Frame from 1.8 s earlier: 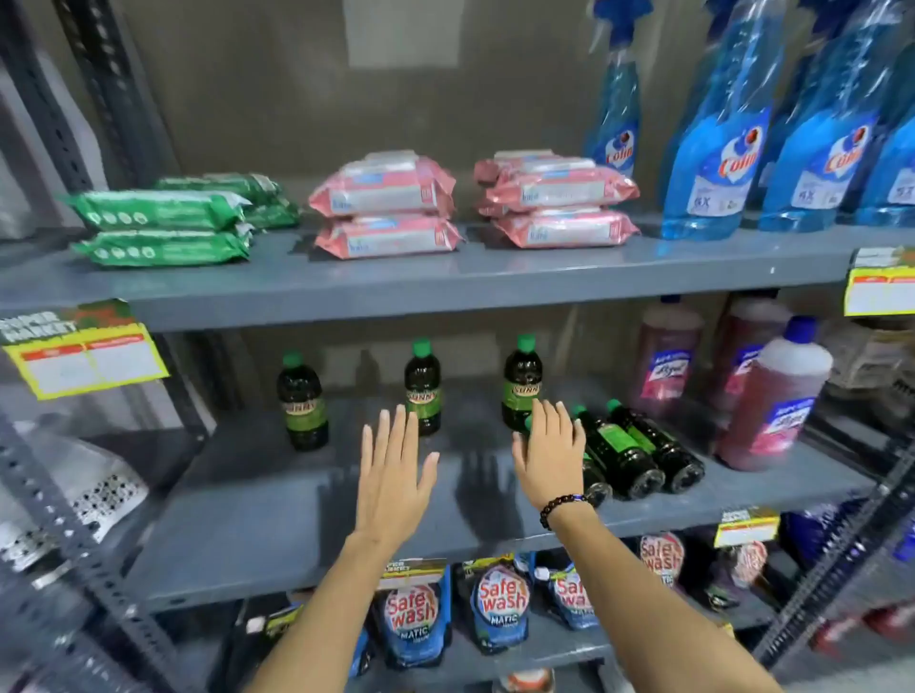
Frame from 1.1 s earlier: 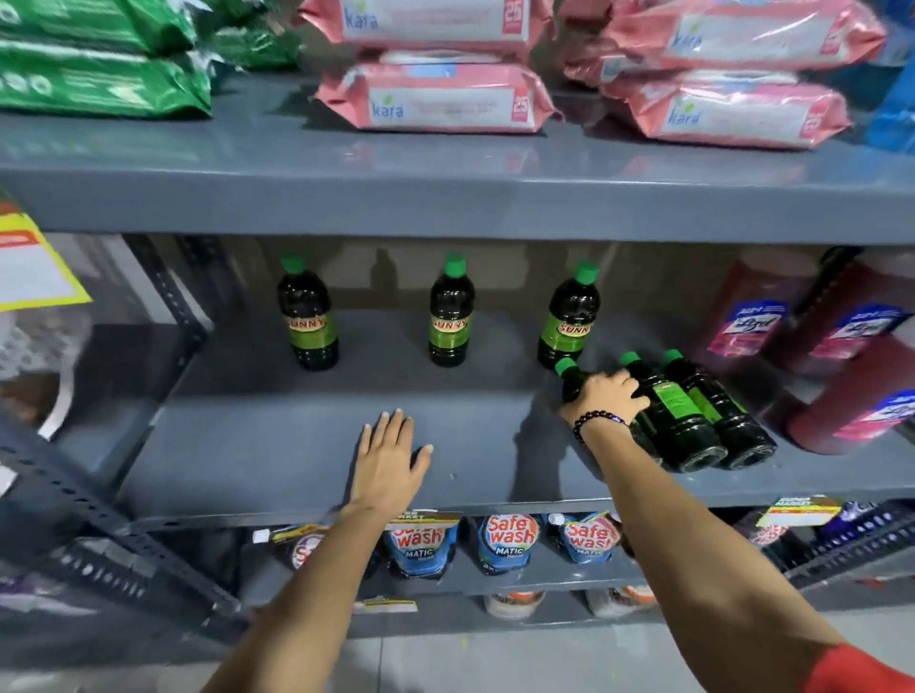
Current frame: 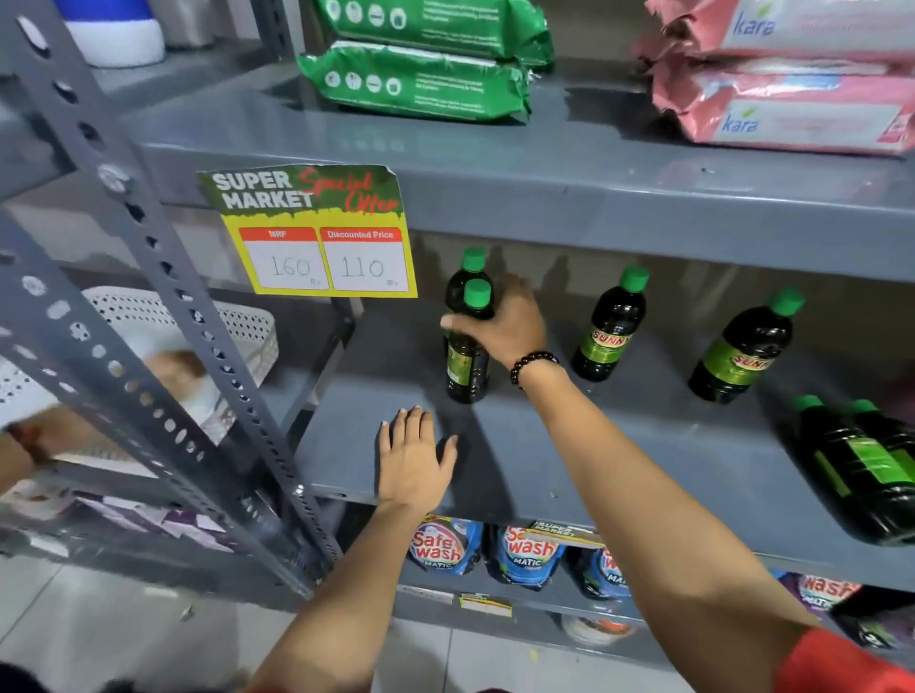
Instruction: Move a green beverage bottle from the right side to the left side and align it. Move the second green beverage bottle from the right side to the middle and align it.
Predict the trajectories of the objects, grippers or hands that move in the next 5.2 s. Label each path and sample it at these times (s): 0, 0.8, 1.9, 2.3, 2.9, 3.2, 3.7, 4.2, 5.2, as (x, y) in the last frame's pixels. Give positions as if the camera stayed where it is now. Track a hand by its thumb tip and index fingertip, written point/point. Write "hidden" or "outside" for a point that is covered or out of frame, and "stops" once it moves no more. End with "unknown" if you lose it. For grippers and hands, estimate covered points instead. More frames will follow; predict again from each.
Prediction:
dark bottle with green cap and label: (855, 472) (855, 472) (841, 459) (795, 403) (614, 373) (621, 373) stops
dark bottle with green cap and label: (892, 437) (892, 437) (892, 437) (892, 437) (892, 437) (892, 437) (892, 437) (892, 437) (850, 433)
left hand: (449, 439)/(423, 430) (450, 437)/(422, 426) (576, 448)/(543, 437) (575, 448)/(544, 436) (574, 445)/(545, 434) (570, 448)/(546, 432) stops
right hand: (446, 322)/(488, 295) (465, 303)/(464, 287) (856, 484)/(912, 468) (754, 416)/(783, 415) (606, 403)/(624, 370) (627, 322)/(647, 307) (631, 323)/(642, 309) (644, 322)/(664, 303) (835, 440)/(854, 447)

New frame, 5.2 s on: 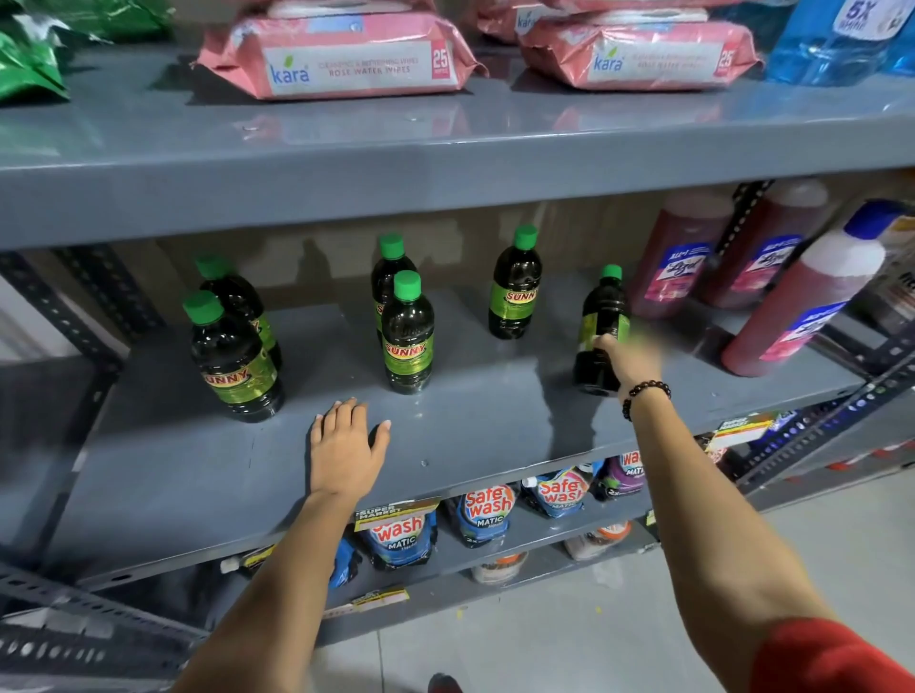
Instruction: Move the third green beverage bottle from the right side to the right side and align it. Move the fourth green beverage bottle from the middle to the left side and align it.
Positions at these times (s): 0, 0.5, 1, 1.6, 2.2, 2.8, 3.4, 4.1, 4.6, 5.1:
dark bottle with green cap and label: (407, 337) (407, 337) (407, 337) (407, 337) (407, 337) (407, 337) (408, 333) (431, 394) (418, 407) (418, 407)
dark bottle with green cap and label: (602, 333) (538, 332) (532, 328) (531, 323) (539, 327) (570, 373) stops
left hand: (382, 430)/(359, 421) (383, 423)/(360, 422) (383, 425)/(361, 423) (383, 424)/(361, 423) (383, 425)/(362, 423) (383, 430)/(360, 427) (325, 447)/(301, 443) (312, 458)/(295, 458) (207, 491)/(195, 487) (178, 496)/(174, 487)
right hand: (589, 344)/(608, 344) (532, 361)/(538, 327) (549, 273)/(542, 265) (546, 271)/(544, 253) (519, 351)/(546, 346) (542, 401)/(580, 382) (377, 368)/(447, 332) (405, 433)/(436, 403) (281, 440)/(319, 412) (197, 379)/(260, 355)

